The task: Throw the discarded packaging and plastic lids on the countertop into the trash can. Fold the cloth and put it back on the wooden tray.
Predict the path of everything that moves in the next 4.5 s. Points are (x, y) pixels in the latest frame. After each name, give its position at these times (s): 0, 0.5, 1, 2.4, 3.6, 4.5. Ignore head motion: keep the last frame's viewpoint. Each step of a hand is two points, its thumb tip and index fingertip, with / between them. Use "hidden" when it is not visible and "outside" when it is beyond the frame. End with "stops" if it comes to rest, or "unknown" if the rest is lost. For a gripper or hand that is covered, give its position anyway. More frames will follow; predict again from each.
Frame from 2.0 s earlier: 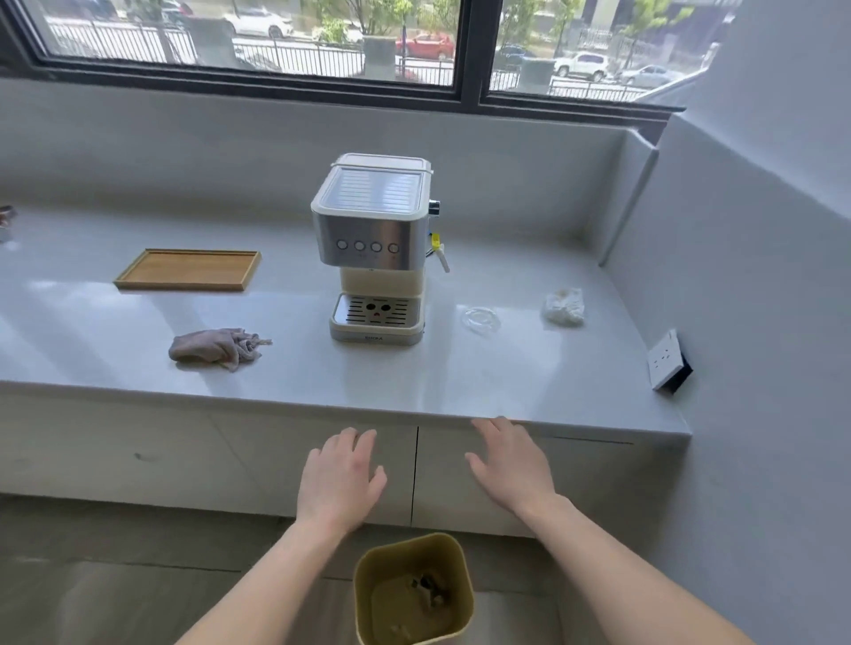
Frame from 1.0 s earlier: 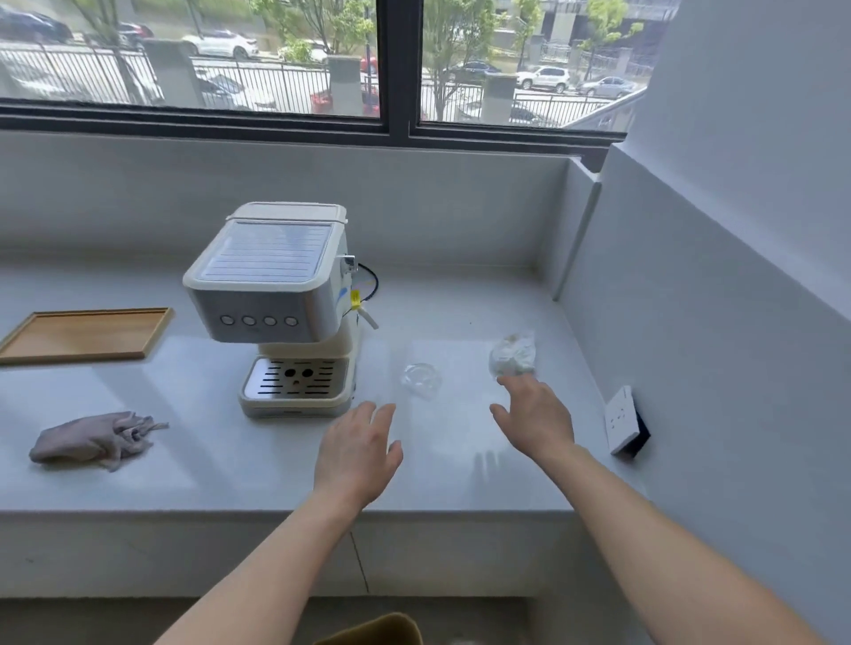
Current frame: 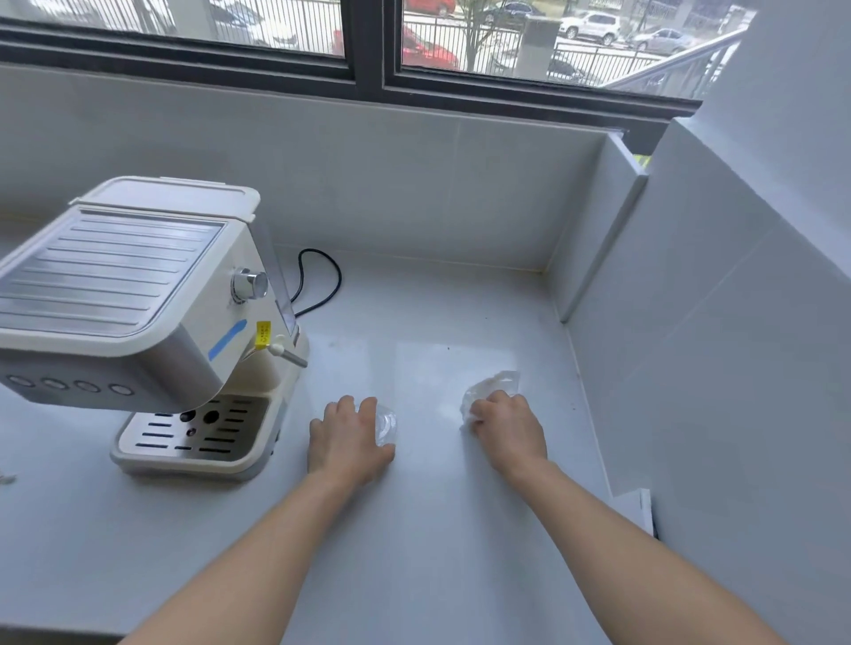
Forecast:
clear plastic lid: (383, 424) (366, 442) (295, 477) outside hidden hidden
crumpled white packaging: (488, 394) (453, 414) (388, 443) outside hidden hidden
left hand: (390, 440)/(372, 403) (360, 469)/(355, 425) (290, 515)/(283, 452) outside outside outside
right hand: (488, 420)/(480, 417) (467, 442)/(448, 438) (399, 473)/(385, 476) outside outside outside

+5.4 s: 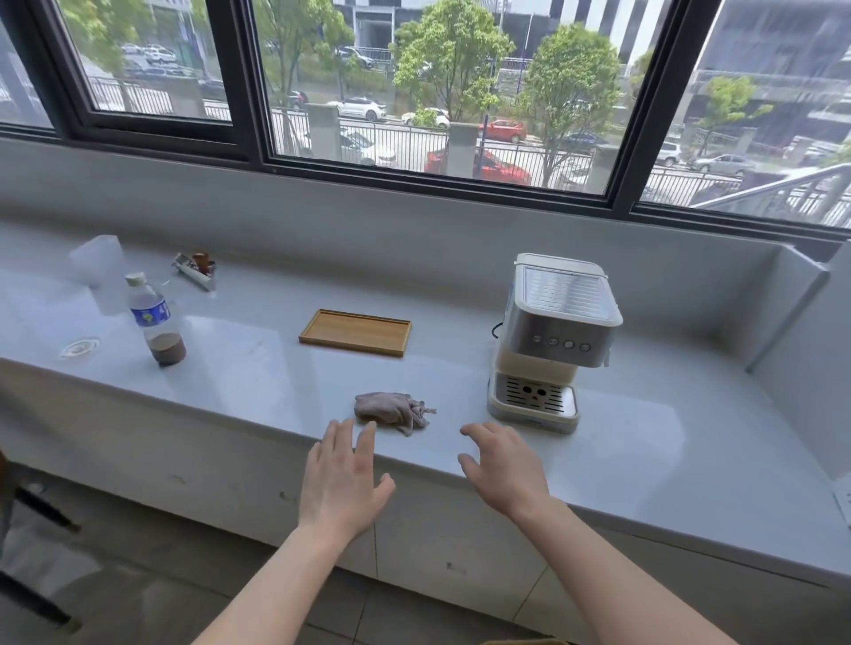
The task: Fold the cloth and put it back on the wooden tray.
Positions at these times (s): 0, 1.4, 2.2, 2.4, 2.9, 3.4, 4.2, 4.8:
gray cloth: (392, 411) (392, 411) (388, 407) (385, 402) (358, 365) (350, 331) (365, 324) (365, 332)
left hand: (388, 469)/(368, 419) (364, 407)/(372, 387) (371, 408)/(380, 396) (369, 401)/(372, 398) (343, 362)/(345, 361) (333, 327)/(339, 326) (349, 321)/(357, 319) (348, 330)/(359, 323)
right hand: (463, 450)/(463, 426) (406, 412)/(411, 397) (406, 412)/(393, 395) (404, 404)/(395, 399) (369, 369)/(365, 361) (360, 338)/(356, 327) (376, 328)/(371, 320) (378, 334)/(374, 324)

